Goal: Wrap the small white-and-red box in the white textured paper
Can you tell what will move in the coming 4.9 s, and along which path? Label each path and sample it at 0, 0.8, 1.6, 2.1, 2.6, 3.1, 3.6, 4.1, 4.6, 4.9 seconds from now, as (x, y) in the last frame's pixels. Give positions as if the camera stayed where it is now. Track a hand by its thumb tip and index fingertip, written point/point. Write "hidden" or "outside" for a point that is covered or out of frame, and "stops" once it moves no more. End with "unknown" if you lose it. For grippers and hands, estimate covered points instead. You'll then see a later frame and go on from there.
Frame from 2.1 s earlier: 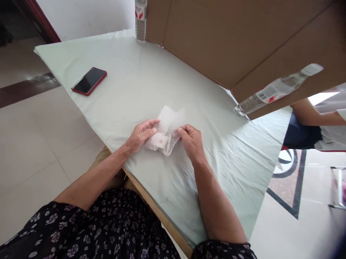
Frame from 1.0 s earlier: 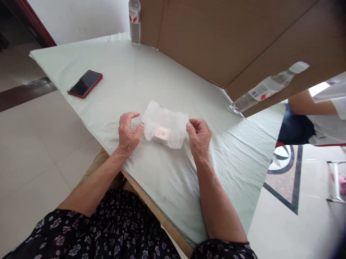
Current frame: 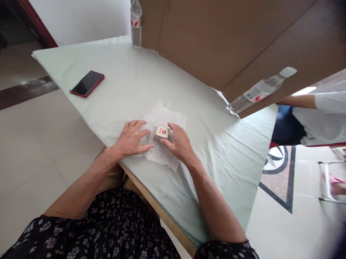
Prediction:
small white-and-red box: (162, 133) (206, 142) (206, 142) (202, 139) (161, 133) stops
white textured paper: (164, 135) (164, 135) (164, 135) (164, 135) (164, 135) (164, 135) (164, 135) (164, 124) stops
left hand: (151, 146)/(150, 135) (154, 147)/(152, 130) (152, 146)/(153, 130) (152, 148)/(153, 127) (152, 148)/(154, 126) (152, 148)/(154, 126) (143, 152)/(149, 149) (152, 135)/(155, 132) (161, 131)/(158, 133) (159, 132)/(156, 135)
right hand: (163, 139)/(165, 126) (169, 148)/(171, 134) (172, 147)/(173, 136) (196, 141)/(202, 131) (162, 141)/(162, 126) (163, 140)/(162, 129) (169, 136)/(170, 126) (168, 138)/(168, 139) (166, 133)/(169, 138) (164, 135)/(168, 139)

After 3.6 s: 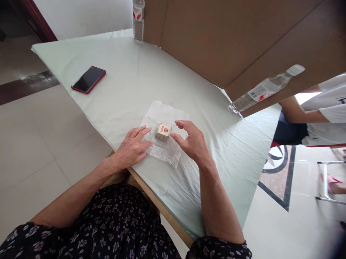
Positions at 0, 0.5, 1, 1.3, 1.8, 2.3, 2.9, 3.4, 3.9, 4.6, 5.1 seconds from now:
small white-and-red box: (163, 132) (163, 132) (163, 132) (163, 132) (163, 132) hidden hidden hidden hidden (165, 138) (168, 141)
white textured paper: (165, 133) (166, 121) (166, 121) (165, 123) (163, 124) (163, 123) (162, 123) (165, 121) (168, 122) (171, 127) (172, 130)
left hand: (144, 149)/(151, 146) (153, 133)/(156, 129) (163, 129)/(159, 130) (161, 130)/(158, 132) (158, 131)/(158, 131) (151, 127)/(149, 126) (146, 128)/(138, 122) (147, 131)/(144, 132) (155, 128)/(153, 128) (157, 135)/(162, 136) (159, 137)/(163, 137)
right hand: (171, 134)/(172, 124) (169, 136)/(170, 137) (167, 131)/(171, 136) (166, 132)/(170, 137) (171, 130)/(169, 131) (159, 139)/(156, 136) (157, 138)/(155, 134) (158, 137)/(156, 135) (157, 138)/(156, 134) (174, 137)/(171, 136) (173, 137)/(186, 129)

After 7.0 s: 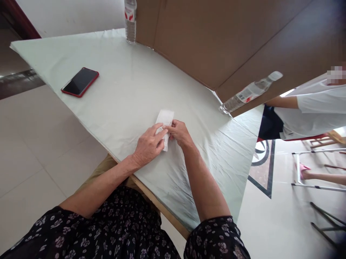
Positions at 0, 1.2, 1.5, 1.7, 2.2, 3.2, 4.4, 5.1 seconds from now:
white textured paper: (165, 127) (163, 138) (160, 143) (160, 142) (161, 137) (160, 139) (160, 140) (159, 137)
left hand: (160, 139)/(166, 133) (162, 137)/(157, 134) (155, 140)/(158, 135) (151, 147)/(160, 133) (162, 143)/(163, 133) (159, 142)/(164, 132) (158, 139)/(163, 130) (156, 132)/(158, 127)
right hand: (161, 125)/(166, 125) (165, 135)/(160, 135) (161, 151)/(159, 138) (163, 146)/(160, 136) (168, 134)/(165, 137) (168, 134)/(163, 135) (164, 127)/(167, 128) (159, 142)/(159, 134)

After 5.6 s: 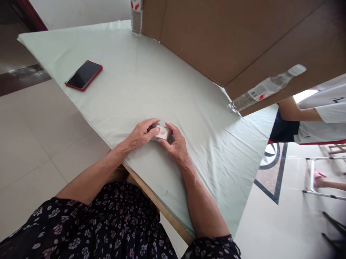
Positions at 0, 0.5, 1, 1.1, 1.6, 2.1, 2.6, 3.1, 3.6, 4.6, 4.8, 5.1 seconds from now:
white textured paper: (162, 134) (164, 130) (162, 131) (162, 131) (162, 132) (160, 131) (163, 132) (168, 127) (170, 125) (171, 127) (174, 128) (170, 128)
left hand: (158, 128)/(160, 120) (156, 135)/(159, 115) (155, 137)/(161, 115) (155, 138)/(161, 115) (155, 137)/(158, 114) (155, 137)/(161, 116) (155, 138)/(163, 115) (157, 138)/(165, 116) (158, 141)/(166, 121) (164, 138)/(164, 129) (160, 131)/(160, 129) (146, 124)/(146, 128)
right hand: (159, 139)/(165, 122) (160, 138)/(172, 120) (160, 138)/(167, 122) (159, 139)/(166, 122) (169, 134)/(172, 124) (166, 133)/(165, 129) (172, 122)/(168, 124) (181, 107)/(178, 109) (186, 98)/(183, 101) (177, 125)/(180, 130) (185, 126)/(184, 131) (188, 129)/(187, 134)

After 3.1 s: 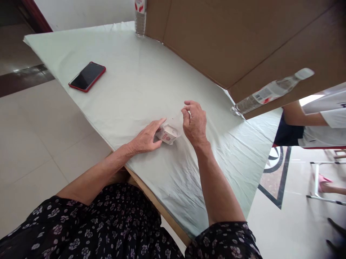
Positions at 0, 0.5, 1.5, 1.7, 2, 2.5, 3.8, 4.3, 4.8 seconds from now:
white textured paper: (171, 129) (172, 128) (174, 130) (176, 131) (172, 131) (171, 128) (172, 129) (168, 132) (169, 139)
left hand: (159, 140)/(168, 118) (161, 144)/(169, 124) (166, 141)/(167, 131) (162, 134)/(162, 132) (148, 126)/(148, 130) (141, 128)/(142, 130) (158, 136)/(164, 129) (158, 146)/(158, 137) (162, 159)/(166, 127)
right hand: (184, 110)/(181, 112) (189, 101)/(186, 103) (180, 128)/(182, 133) (187, 129)/(187, 134) (191, 132)/(190, 137) (192, 132)/(191, 135) (192, 134)/(191, 131) (192, 132)/(191, 129) (189, 133)/(191, 126)

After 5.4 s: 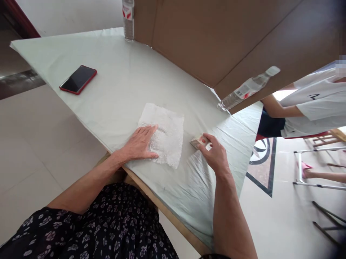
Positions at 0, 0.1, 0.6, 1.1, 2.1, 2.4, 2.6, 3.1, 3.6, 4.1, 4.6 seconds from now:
small white-and-red box: (200, 142) (204, 145) (204, 146) (204, 146) (204, 146) (204, 145) (187, 139) (159, 138) stops
left hand: (157, 154)/(159, 125) (157, 155)/(159, 126) (157, 152)/(159, 128) (150, 145)/(151, 121) (153, 151)/(156, 128) (153, 151)/(156, 128) (154, 151)/(157, 127) (153, 152)/(158, 126) (153, 152)/(157, 126) (153, 152)/(158, 126) (142, 160)/(150, 144)
right hand: (198, 142)/(202, 133) (201, 143)/(205, 135) (160, 147)/(164, 132) (160, 147)/(169, 132) (195, 146)/(199, 132) (200, 147)/(204, 139) (183, 142)/(188, 131) (160, 144)/(160, 131) (162, 143)/(161, 132) (162, 142)/(161, 131) (164, 146)/(161, 128)

